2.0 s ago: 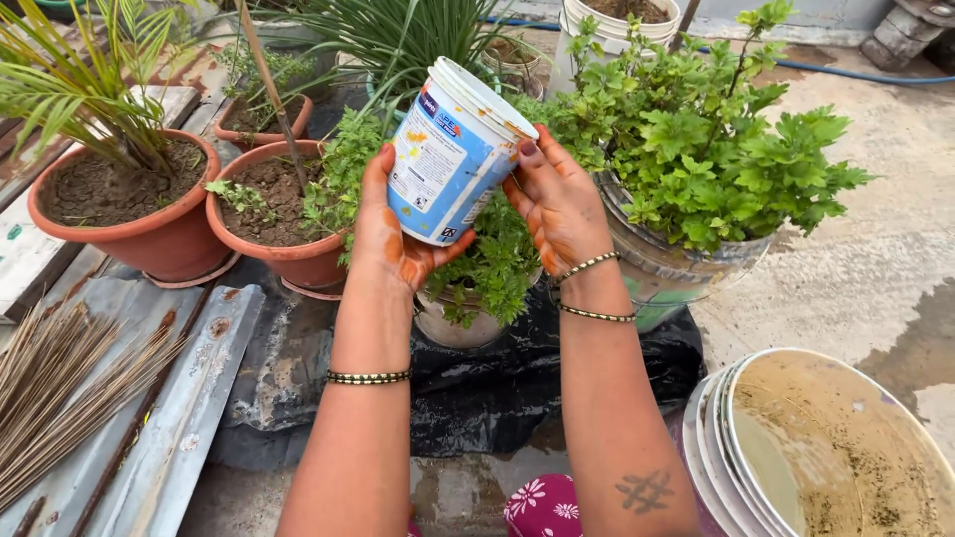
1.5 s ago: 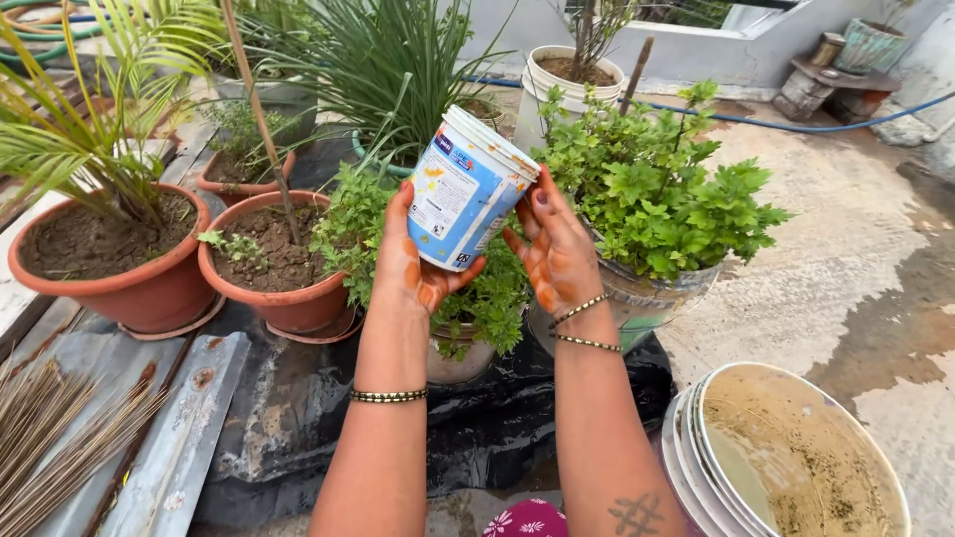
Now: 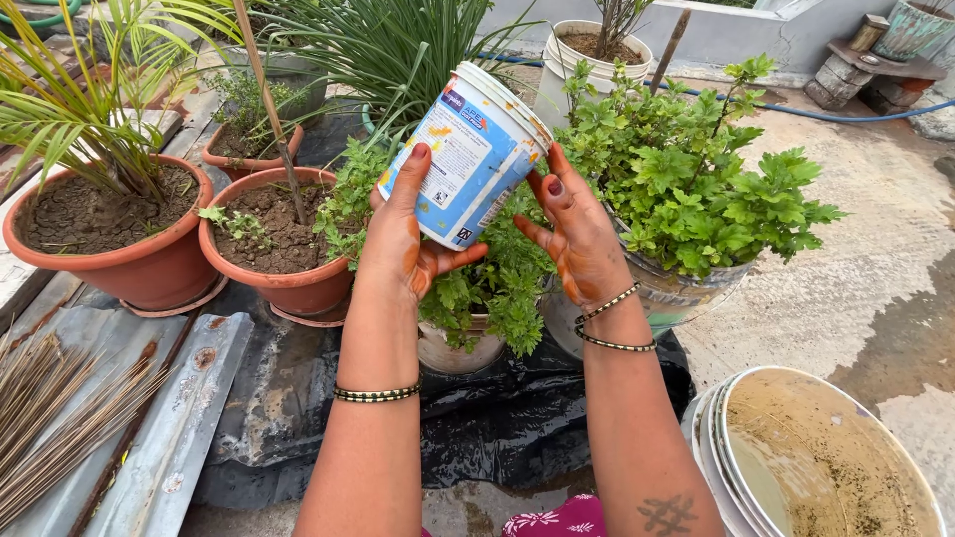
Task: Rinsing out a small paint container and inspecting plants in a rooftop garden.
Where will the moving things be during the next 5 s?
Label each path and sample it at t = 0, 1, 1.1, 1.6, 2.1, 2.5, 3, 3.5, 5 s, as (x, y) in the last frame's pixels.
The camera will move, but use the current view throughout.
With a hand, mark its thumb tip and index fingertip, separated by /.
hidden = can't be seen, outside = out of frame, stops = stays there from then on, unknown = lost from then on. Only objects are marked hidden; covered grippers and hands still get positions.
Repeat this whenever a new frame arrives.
right hand: (557, 181)/(553, 149) (555, 181)/(549, 146) (557, 182)/(554, 150) (557, 185)/(543, 151) (555, 185)/(542, 152) (554, 185)/(540, 154) (561, 187)/(544, 154) (554, 193)/(537, 154) (544, 196)/(529, 157)

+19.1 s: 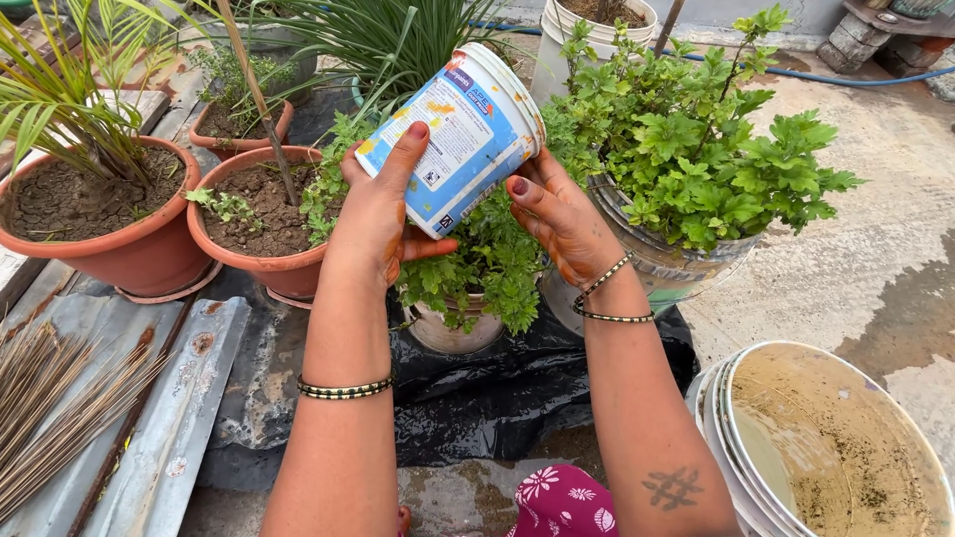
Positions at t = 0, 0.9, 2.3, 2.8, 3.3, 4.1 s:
left hand: (420, 127)/(362, 140) (419, 126)/(363, 140) (421, 125)/(360, 136) (422, 120)/(351, 131) (417, 120)/(343, 129) (422, 116)/(341, 128)

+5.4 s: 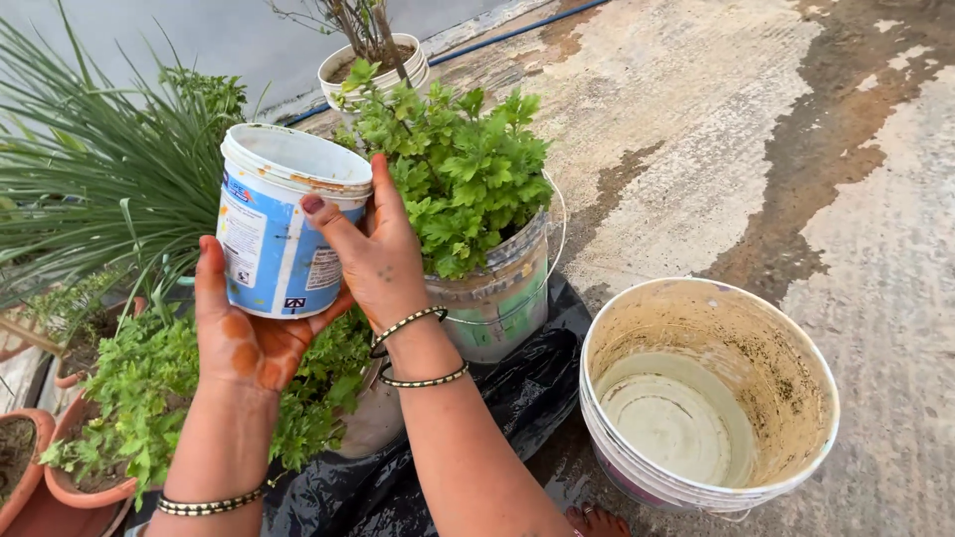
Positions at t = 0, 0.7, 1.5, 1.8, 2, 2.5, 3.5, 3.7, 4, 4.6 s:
small blue and white paint container: (289, 224) (319, 203) (308, 198) (312, 195) (312, 190) (313, 195) stops
left hand: (198, 242)/(281, 217) (245, 199)/(306, 202) (236, 185)/(291, 198) (240, 181)/(297, 199) (245, 173)/(294, 190) (246, 183)/(289, 197) (233, 183)/(272, 203) (233, 185)/(271, 202) (234, 182)/(271, 200) (242, 179)/(275, 195)
right hand: (312, 206)/(375, 160) (335, 196)/(400, 164) (335, 194)/(390, 163) (346, 192)/(394, 164) (350, 192)/(396, 162) (355, 188)/(395, 166) stops

